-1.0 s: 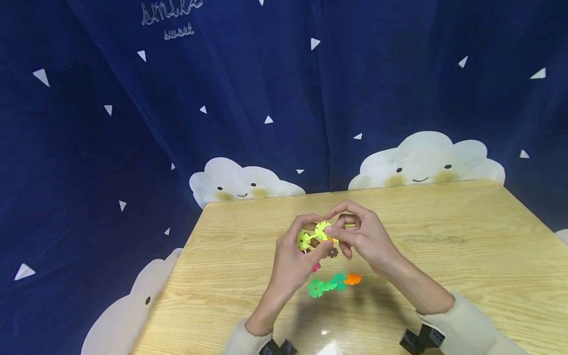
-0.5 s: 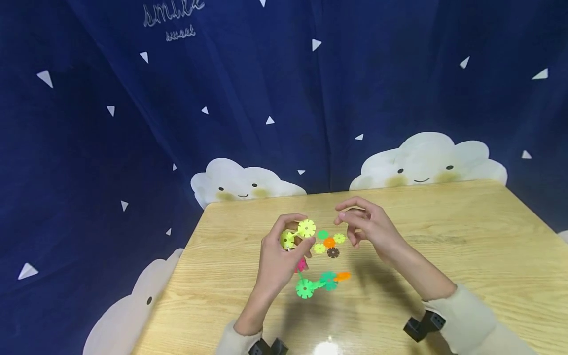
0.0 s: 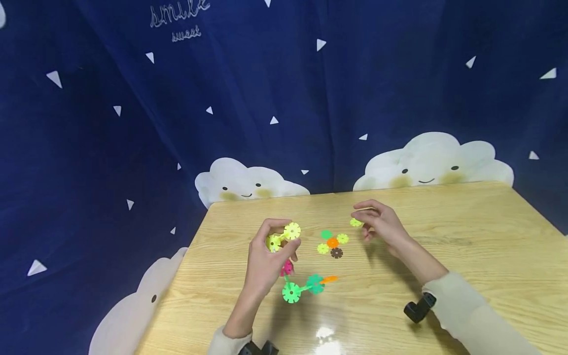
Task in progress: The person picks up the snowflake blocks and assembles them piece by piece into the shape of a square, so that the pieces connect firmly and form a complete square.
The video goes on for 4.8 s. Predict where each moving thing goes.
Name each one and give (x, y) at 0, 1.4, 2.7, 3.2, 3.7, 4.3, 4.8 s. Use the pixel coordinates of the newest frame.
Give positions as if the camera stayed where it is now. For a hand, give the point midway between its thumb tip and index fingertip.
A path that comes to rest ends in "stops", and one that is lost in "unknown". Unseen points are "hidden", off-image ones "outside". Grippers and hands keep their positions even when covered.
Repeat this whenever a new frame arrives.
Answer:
chain of interlocked multicolored snowflake blocks: (288, 267) (281, 267) (293, 269) (305, 270) (310, 270) (315, 271) (315, 273)
yellow snowflake block: (343, 239) (343, 239) (349, 239) (344, 228) (341, 226) stops
left hand: (298, 232) (293, 234) (308, 236) (321, 236) (328, 236) (332, 237) (333, 238)
right hand: (356, 211) (344, 238) (349, 239) (346, 227) (344, 226) (344, 228) (346, 234)

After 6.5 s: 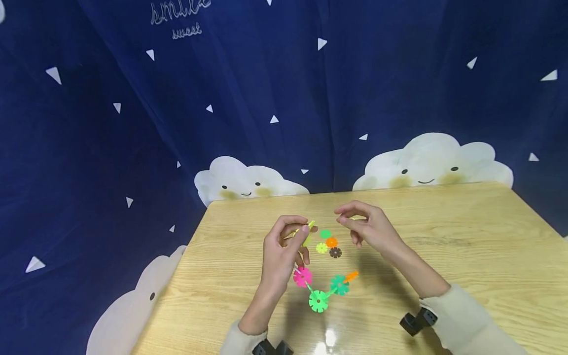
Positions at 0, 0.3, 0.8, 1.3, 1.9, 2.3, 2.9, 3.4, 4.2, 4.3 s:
chain of interlocked multicolored snowflake blocks: (303, 277) (292, 275) (268, 271) (258, 271) (257, 271) (261, 273) (276, 275) (287, 276) (307, 281) (308, 281)
yellow snowflake block: (311, 226) (298, 223) (270, 222) (259, 222) (259, 222) (262, 223) (280, 226) (294, 225) (319, 231) (319, 231)
brown snowflake block: (335, 252) (335, 252) (335, 252) (333, 253) (332, 254) (334, 255) (324, 246) (326, 226) (327, 221) (327, 222)
left hand: (310, 224) (299, 224) (273, 222) (260, 222) (259, 224) (263, 225) (281, 226) (295, 225) (320, 231) (321, 231)
right hand: (338, 217) (347, 220) (345, 231) (335, 245) (332, 250) (337, 259) (329, 243) (331, 222) stops

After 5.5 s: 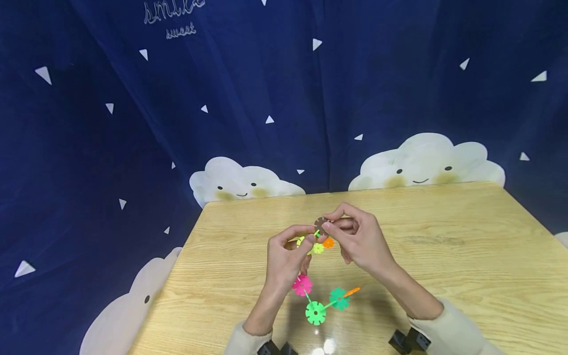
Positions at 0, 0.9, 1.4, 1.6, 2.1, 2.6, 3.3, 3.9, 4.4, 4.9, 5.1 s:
chain of interlocked multicolored snowflake blocks: (303, 285) (324, 286) (321, 287) (311, 284) (286, 279) (270, 274) (264, 272) (270, 273) (301, 265) (334, 263) (341, 265)
yellow snowflake block: (317, 235) (319, 235) (307, 234) (294, 231) hidden hidden hidden hidden (276, 217) (313, 209) (321, 210)
brown snowflake block: (321, 225) (319, 225) (307, 222) (298, 222) (264, 222) (245, 223) (238, 220) (244, 221) (277, 209) (313, 201) (321, 202)
orange snowflake block: (328, 243) (328, 243) (328, 243) (328, 243) (328, 243) (328, 242) (332, 246) (343, 249) (356, 211) (366, 206) (362, 206)
left hand: (319, 233) (322, 232) (313, 224) (301, 221) (269, 220) (249, 220) (240, 218) (247, 219) (280, 208) (319, 200) (325, 201)
right hand: (326, 226) (321, 223) (312, 217) (327, 200) (347, 213) (331, 239) (332, 248) (344, 246) (360, 209) (367, 204) (365, 206)

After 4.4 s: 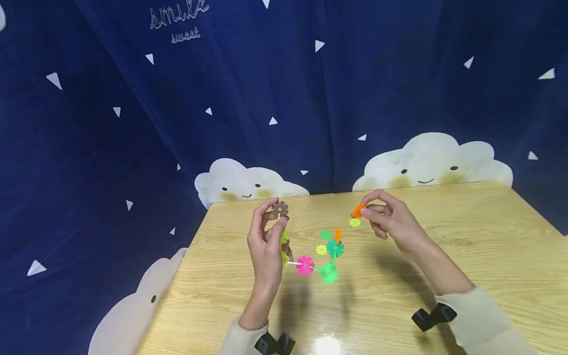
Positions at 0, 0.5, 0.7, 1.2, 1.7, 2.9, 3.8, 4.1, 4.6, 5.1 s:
chain of interlocked multicolored snowflake blocks: (304, 265) (337, 263) (344, 265) (351, 270) (352, 275) (348, 284) (346, 283) (347, 280) (325, 268) (301, 268)
yellow snowflake block: (280, 217) (316, 209) (324, 210) (329, 215) (331, 219) (330, 229) (316, 240) (317, 238) hidden hidden
brown snowflake block: (280, 209) (316, 201) (324, 202) (330, 206) (332, 211) (331, 220) (315, 231) (316, 228) (287, 224) (261, 231)
orange snowflake block: (359, 211) (369, 206) (365, 206) (358, 208) (351, 211) (345, 221) (328, 229) (328, 224) (296, 215) (269, 222)
left hand: (283, 208) (321, 201) (328, 202) (333, 206) (337, 212) (338, 219) (332, 222) (334, 226) (301, 218) (277, 223)
right hand: (364, 210) (370, 204) (368, 206) (362, 207) (356, 213) (353, 229) (332, 231) (332, 227) (349, 196) (358, 212)

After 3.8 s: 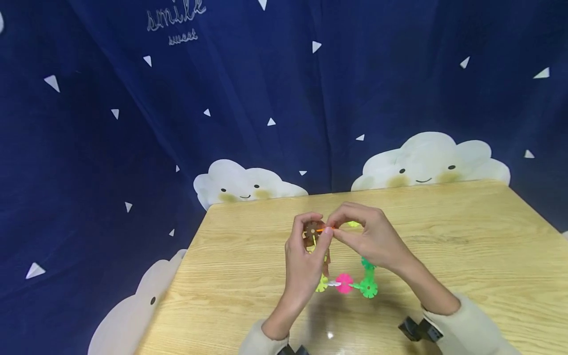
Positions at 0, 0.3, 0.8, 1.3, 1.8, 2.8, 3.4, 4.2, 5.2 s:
chain of interlocked multicolored snowflake blocks: (344, 283) (345, 280) (323, 268) (300, 268) (301, 268) (301, 267) (316, 271) (328, 274) (330, 277)
brown snowflake block: (313, 231) (314, 228) (286, 225) (260, 231) (262, 230) (262, 230) (278, 231) (288, 231) (290, 233)
orange snowflake block: (324, 230) (324, 225) (294, 217) (268, 224) (270, 222) (269, 222) (286, 224) (297, 224) (301, 227)
yellow snowflake block: (353, 224) (353, 224) (353, 224) (353, 224) (352, 222) (358, 224) (330, 205) (313, 215) (315, 218)
left hand: (329, 222) (332, 226) (299, 219) (275, 224) (276, 221) (277, 222) (292, 223) (304, 222) (309, 227)
right hand: (330, 231) (330, 227) (347, 196) (356, 212) (354, 224) (359, 225) (336, 210) (320, 217) (323, 223)

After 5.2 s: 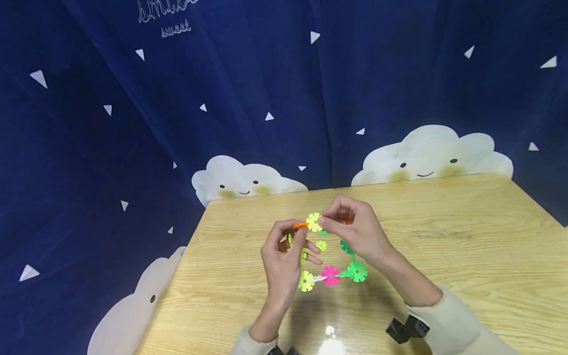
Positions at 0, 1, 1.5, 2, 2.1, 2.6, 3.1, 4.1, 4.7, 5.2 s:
chain of interlocked multicolored snowflake blocks: (330, 276) (334, 278) (334, 277) (334, 273) (334, 274) (332, 277) (326, 279) (266, 270) (266, 269) (276, 271)
brown snowflake block: (289, 232) hidden hidden hidden hidden hidden (289, 239) (213, 243) (214, 243) (226, 238)
orange snowflake block: (300, 226) (305, 224) (304, 226) (303, 228) (304, 229) (308, 226) (295, 233) (220, 238) (220, 238) (233, 233)
yellow snowflake block: (314, 222) (318, 221) (317, 222) (314, 225) (316, 226) (318, 223) (307, 229) (230, 229) (231, 228) (244, 224)
green snowflake block: (324, 233) (324, 233) (324, 233) (324, 233) (324, 233) (324, 233) (324, 233) (324, 233) (325, 233) (343, 239)
left hand: (308, 226) (310, 219) (308, 218) (309, 220) (310, 221) (316, 221) (316, 226) (235, 228) (235, 227) (248, 224)
right hand: (323, 221) (326, 222) (325, 222) (324, 226) (323, 226) (325, 223) (314, 227) (334, 220) (328, 233) (342, 238)

